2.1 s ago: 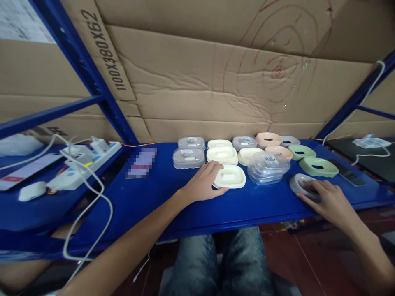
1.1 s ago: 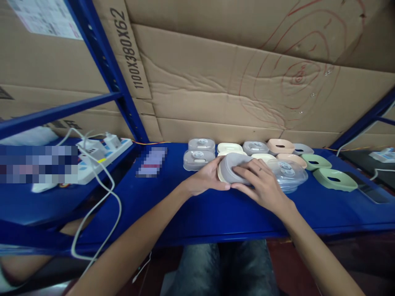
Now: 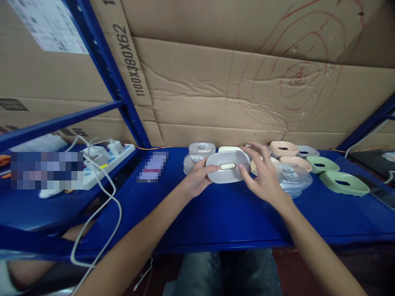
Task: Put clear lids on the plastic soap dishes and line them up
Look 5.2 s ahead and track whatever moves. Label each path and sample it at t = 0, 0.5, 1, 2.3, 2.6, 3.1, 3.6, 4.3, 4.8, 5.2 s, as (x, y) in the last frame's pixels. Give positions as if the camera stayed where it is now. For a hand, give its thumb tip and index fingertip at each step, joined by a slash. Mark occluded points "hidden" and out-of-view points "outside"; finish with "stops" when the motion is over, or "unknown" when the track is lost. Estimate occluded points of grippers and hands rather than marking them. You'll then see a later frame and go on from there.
gray slotted soap dish: (228, 166) (223, 169) (224, 171) (220, 174) (221, 173) (222, 175) (222, 176) (224, 167) (226, 165) (226, 165)
clear plastic lid: (290, 173) (283, 174) (226, 166) (220, 171) (221, 170) (222, 173) (222, 173) (224, 166) (227, 164) (227, 164)
left hand: (223, 167)/(222, 160) (217, 159)/(219, 159) (214, 152)/(223, 156) (210, 152)/(218, 158) (216, 154)/(221, 157) (224, 165)/(224, 163) (223, 166)/(222, 165) (221, 164)/(221, 157) (227, 170)/(220, 154) (229, 171)/(221, 147)
right hand: (241, 165)/(240, 149) (276, 184)/(274, 161) (229, 181)/(234, 149) (208, 187)/(215, 158) (211, 185)/(216, 158) (212, 185)/(217, 159) (212, 185)/(216, 159) (235, 156)/(236, 151) (239, 154)/(237, 158) (232, 160)/(238, 146)

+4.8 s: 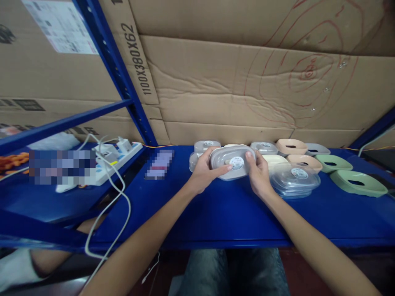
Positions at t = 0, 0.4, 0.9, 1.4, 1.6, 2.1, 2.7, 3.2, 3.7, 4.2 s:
gray slotted soap dish: (233, 163) (233, 163) (240, 166) (239, 166) (237, 166) (235, 166) (236, 165) (240, 167) (203, 190) (206, 184)
clear plastic lid: (233, 162) (234, 162) (240, 165) (239, 164) (238, 164) (236, 164) (236, 165) (242, 169) (203, 186) (205, 180)
left hand: (234, 168)/(226, 152) (236, 169)/(227, 145) (223, 152)/(232, 149) (223, 151)/(230, 150) (223, 151)/(231, 150) (232, 159)/(231, 151) (236, 167)/(233, 151) (241, 178)/(237, 152) (198, 179)/(202, 176) (209, 195)/(207, 174)
right hand: (246, 152)/(243, 156) (238, 158)/(245, 144) (251, 156)/(249, 147) (250, 155)/(250, 147) (247, 155)/(246, 148) (247, 155)/(246, 148) (254, 150)/(247, 148) (265, 149)/(253, 157) (233, 162)/(232, 167) (233, 163)/(231, 171)

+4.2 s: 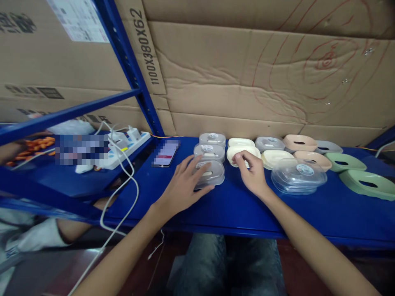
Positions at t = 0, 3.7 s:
left hand: (210, 184)/(210, 165) (206, 173)/(205, 150)

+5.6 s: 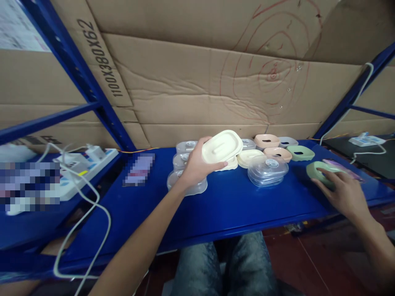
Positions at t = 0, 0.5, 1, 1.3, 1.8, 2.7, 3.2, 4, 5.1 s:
cream soap dish base: (222, 147) (210, 154) (215, 165) (213, 168) hidden hidden hidden hidden hidden
green slotted soap dish: (323, 173) (234, 142) (223, 150) (221, 152) (223, 160) (227, 157) (223, 157) (225, 164) (226, 166)
clear plastic lid: (268, 166) (268, 166) (268, 166) (268, 166) (268, 166) (268, 166) (265, 166) (225, 161) (227, 164)
left hand: (227, 164)/(214, 140) (229, 167)/(215, 140) (221, 156)/(220, 143) (223, 157)/(217, 143) (224, 159)/(219, 150) (222, 155)/(220, 149) (217, 154)/(220, 146) (218, 148)/(227, 148) (224, 150)/(227, 154)
right hand: (312, 179)/(318, 170) (225, 162)/(219, 144) (225, 164)/(214, 150) (221, 172)/(213, 165) (237, 150)/(239, 143) (241, 148)/(240, 142) (261, 179)/(256, 157) (220, 177)/(219, 150) (223, 182)/(224, 147)

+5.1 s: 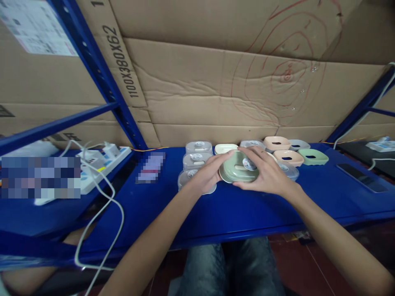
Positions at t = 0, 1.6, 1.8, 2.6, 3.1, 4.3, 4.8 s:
green slotted soap dish: (239, 168) (234, 179) stops
clear plastic lid: (240, 165) (234, 175) stops
green slotted soap dish: (313, 156) (313, 156) (309, 156) (309, 144) (223, 146) (216, 147) (225, 149)
cream soap dish base: hidden (234, 160) (234, 160) (232, 160) (226, 159) (235, 153) (226, 163)
left hand: (236, 151)/(238, 156) (233, 167)/(232, 164) (237, 177)/(238, 168) (231, 158)/(232, 155) (218, 145)/(219, 143) (211, 141)/(210, 143) (220, 146)/(217, 144)
right hand: (234, 183)/(236, 149) (276, 156)/(272, 148) (305, 152)/(303, 151) (298, 155)/(303, 150) (226, 161)/(222, 151) (238, 165)/(237, 133) (236, 168)/(236, 131)

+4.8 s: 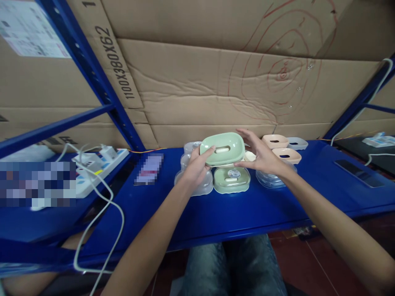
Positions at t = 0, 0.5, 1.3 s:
right hand: (234, 167)/(234, 130) (237, 151)/(231, 139) (272, 175)/(263, 152)

